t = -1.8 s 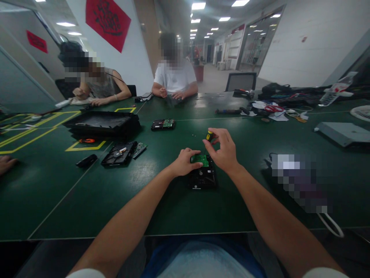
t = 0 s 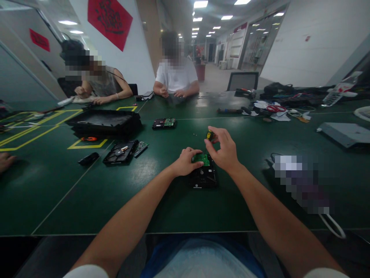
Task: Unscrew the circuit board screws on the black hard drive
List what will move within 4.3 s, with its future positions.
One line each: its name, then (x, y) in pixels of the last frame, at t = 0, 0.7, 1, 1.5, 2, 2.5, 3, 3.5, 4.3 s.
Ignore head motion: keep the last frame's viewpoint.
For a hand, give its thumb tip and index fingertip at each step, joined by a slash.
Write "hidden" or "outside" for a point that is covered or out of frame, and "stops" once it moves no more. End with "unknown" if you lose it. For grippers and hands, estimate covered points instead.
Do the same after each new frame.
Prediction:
yellow and black screwdriver: (209, 136) (210, 136) (210, 136) (210, 136) (209, 135) (210, 135) (210, 135) (211, 136) (219, 133)
right hand: (208, 141)/(208, 128) (209, 141)/(209, 127) (210, 141)/(209, 126) (209, 141)/(209, 126) (208, 142)/(209, 127) (209, 141)/(209, 127) (209, 141)/(210, 126) (208, 141)/(210, 127) (217, 137)/(218, 123)

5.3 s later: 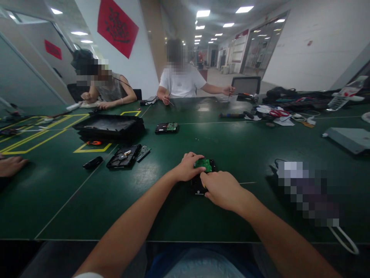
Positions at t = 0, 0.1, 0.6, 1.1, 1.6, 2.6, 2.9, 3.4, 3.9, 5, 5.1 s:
yellow and black screwdriver: (216, 181) (217, 181) (212, 176) (211, 165) (214, 167) (215, 169) (217, 159) (224, 132) (220, 136) (223, 132) (222, 131)
black hard drive with green circuit board: (204, 175) (204, 174) (204, 167) (201, 158) (202, 156) (201, 157) (201, 158) (203, 160) (207, 162) stops
left hand: (205, 168)/(205, 157) (205, 168)/(205, 157) (203, 161)/(204, 152) (201, 151)/(201, 143) (203, 153)/(202, 142) (204, 153)/(202, 142) (203, 153)/(201, 142) (205, 155)/(202, 143) (209, 159)/(206, 145) (206, 156)/(205, 146) (206, 156)/(205, 146)
right hand: (208, 191)/(203, 179) (207, 191)/(202, 179) (205, 183)/(203, 173) (203, 168)/(204, 163) (205, 168)/(210, 166) (205, 168)/(212, 166) (209, 160)/(214, 158) (219, 133)/(221, 125) (215, 135)/(220, 122) (218, 136)/(229, 122) (217, 136)/(228, 121)

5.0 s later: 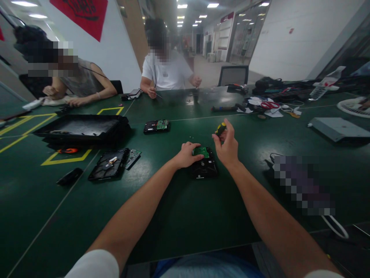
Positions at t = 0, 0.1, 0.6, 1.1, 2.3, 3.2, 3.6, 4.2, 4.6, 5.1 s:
yellow and black screwdriver: (220, 130) (219, 130) (216, 131) (214, 132) stops
right hand: (215, 135)/(226, 119) (214, 135)/(225, 118) (210, 138)/(221, 121) (208, 139)/(218, 122) (208, 140)/(217, 123) stops

